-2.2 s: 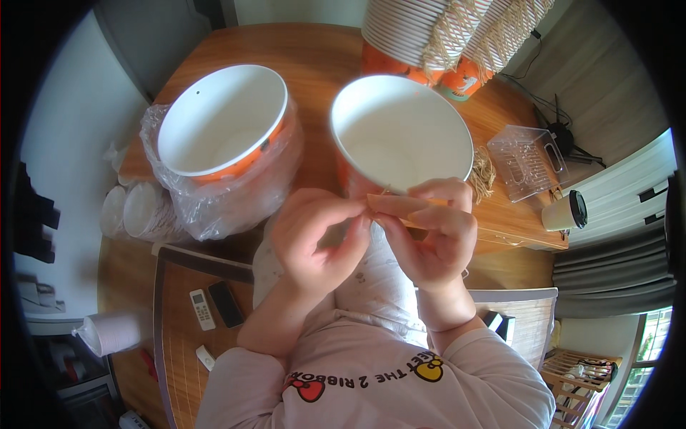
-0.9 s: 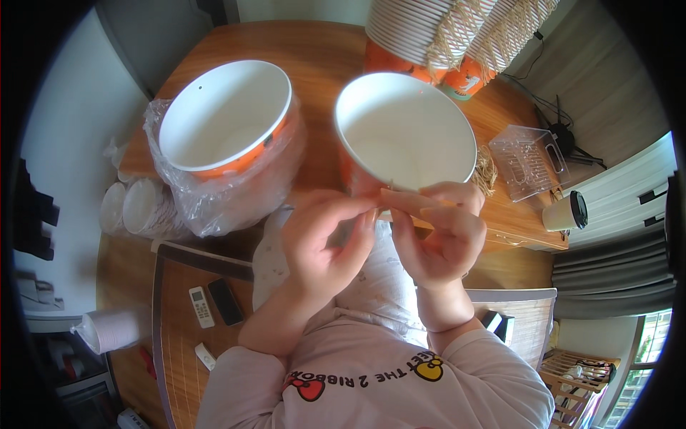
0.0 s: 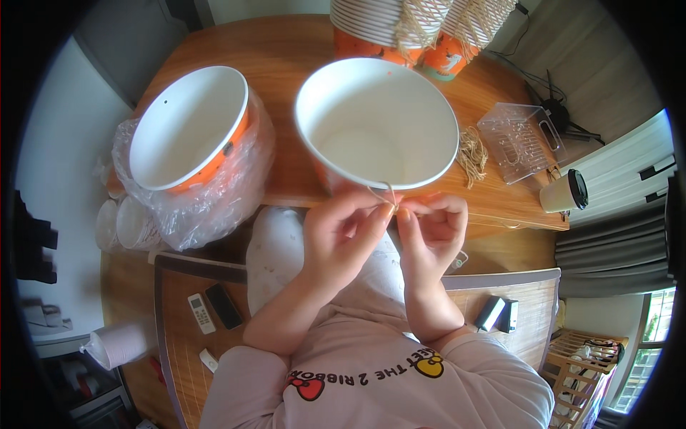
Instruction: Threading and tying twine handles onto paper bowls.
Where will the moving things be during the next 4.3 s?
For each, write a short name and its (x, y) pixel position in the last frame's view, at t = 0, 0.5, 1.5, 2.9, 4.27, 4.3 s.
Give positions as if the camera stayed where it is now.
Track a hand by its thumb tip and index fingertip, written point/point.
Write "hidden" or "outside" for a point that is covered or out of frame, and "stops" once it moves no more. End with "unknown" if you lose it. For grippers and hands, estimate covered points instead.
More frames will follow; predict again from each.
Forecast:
orange and white paper bowl: (375, 129) (376, 128) (376, 126) (378, 283) (355, 152) (355, 152)
piece of tan twine: (390, 199) (385, 201) (378, 205) (397, 323) (396, 153) (397, 154)
left hand: (385, 210)/(389, 199) (375, 210)/(378, 203) (376, 224)/(378, 213) (306, 249)/(345, 213) (348, 258)/(385, 267) (343, 254)/(373, 273)
right hand: (398, 213)/(428, 204) (388, 217)/(414, 202) (374, 243)/(398, 221) (459, 298)/(476, 284) (455, 296)/(452, 279) (458, 296)/(453, 281)

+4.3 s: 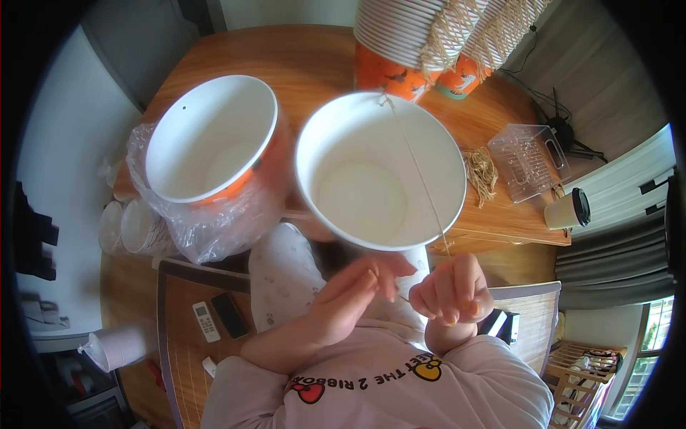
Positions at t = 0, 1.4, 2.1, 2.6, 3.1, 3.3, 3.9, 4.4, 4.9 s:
orange and white paper bowl: (381, 174) (379, 173) (379, 174) (380, 173) (379, 170) (376, 171) (372, 160) (366, 151) (370, 144)
piece of tan twine: (420, 177) (431, 179) (434, 180) (436, 180) (437, 180) (433, 183) (436, 174) (435, 168) (417, 182)
left hand: (367, 272)/(394, 290) (388, 292)/(391, 288) (364, 254)/(357, 261) (371, 249)/(367, 250) (380, 259)/(374, 246) (364, 256)/(372, 248) (369, 261)/(366, 251) (370, 246)/(365, 236) (370, 231)/(364, 221)
right hand: (474, 312)/(469, 298) (395, 307)/(438, 279) (423, 286)/(455, 269) (398, 265)/(395, 240) (391, 272)/(385, 249) (394, 299)/(389, 293) (373, 261)/(381, 240) (377, 242)/(384, 228) (381, 260)/(385, 251)

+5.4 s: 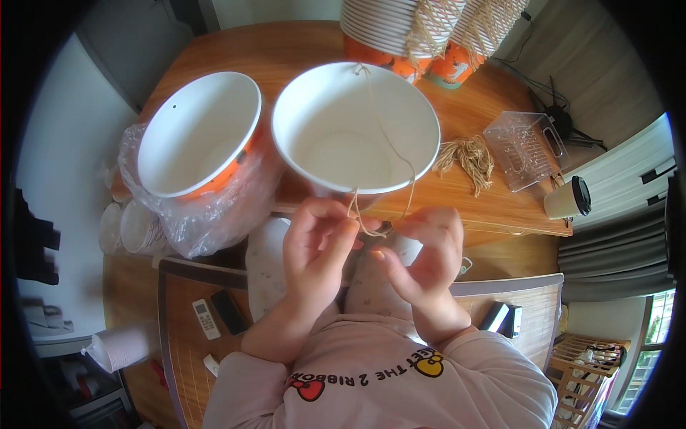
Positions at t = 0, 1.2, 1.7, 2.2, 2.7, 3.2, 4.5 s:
piece of tan twine: (409, 166) (381, 161) (372, 148) (373, 156) (368, 154) (371, 153) (371, 160)
left hand: (350, 225)/(346, 214) (339, 224)/(329, 218) (328, 223)/(321, 220) (330, 221)/(320, 214) (332, 228)/(326, 221) (328, 221)/(322, 213) (332, 227)/(330, 217)
right hand: (376, 244)/(391, 226) (357, 228)/(357, 217) (353, 235)/(340, 216) (352, 232)/(358, 217) (345, 227)/(359, 216) (347, 219)/(371, 218) (370, 222)/(399, 232)

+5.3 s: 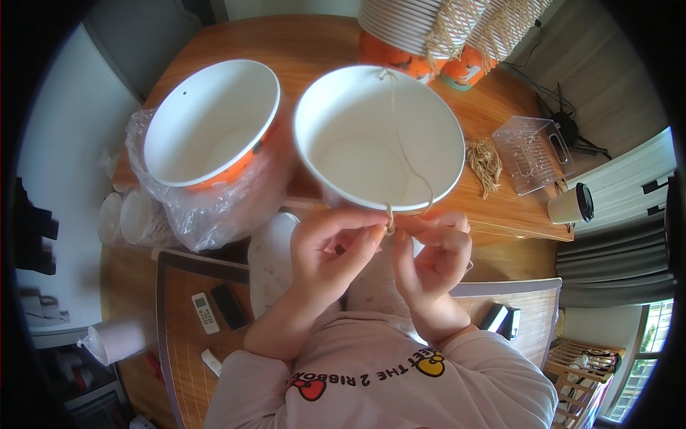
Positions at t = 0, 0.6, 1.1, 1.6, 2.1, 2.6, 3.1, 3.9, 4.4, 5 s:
piece of tan twine: (412, 167) (428, 163) (424, 167) stops
right hand: (393, 232)/(420, 235) (391, 230)/(405, 219) (393, 240)/(425, 234) (397, 237)/(436, 234) (401, 240)/(449, 234) (397, 240)/(451, 228) (400, 243)/(453, 228) (395, 234)/(422, 221) (396, 228)/(412, 217) (398, 243)/(424, 255)

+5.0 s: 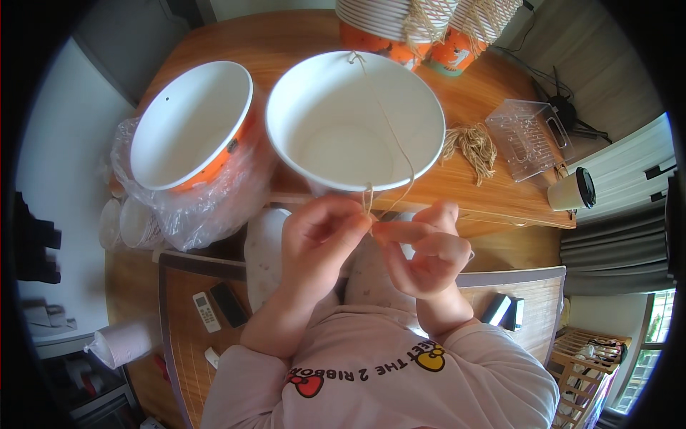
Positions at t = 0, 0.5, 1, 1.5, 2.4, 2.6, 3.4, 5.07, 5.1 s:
orange and white paper bowl: (355, 125) (354, 127) (363, 132) (388, 153) (388, 148) (382, 147) hidden outside outside
piece of tan twine: (405, 157) (402, 160) (404, 180) (474, 179) (476, 150) (438, 207) outside outside outside
left hand: (360, 223)/(361, 208) (365, 239)/(364, 222) (339, 206)/(355, 213) (336, 228)/(339, 229) (370, 233)/(371, 226) (375, 238)/(369, 232) (291, 246)/(302, 254) (305, 246)/(307, 253) (305, 246)/(307, 253)
right hand: (385, 235)/(410, 247) (370, 242)/(403, 258) (396, 264)/(424, 281) (499, 201)/(468, 174) (479, 142)/(481, 128) (424, 240)/(440, 196) outside outside outside

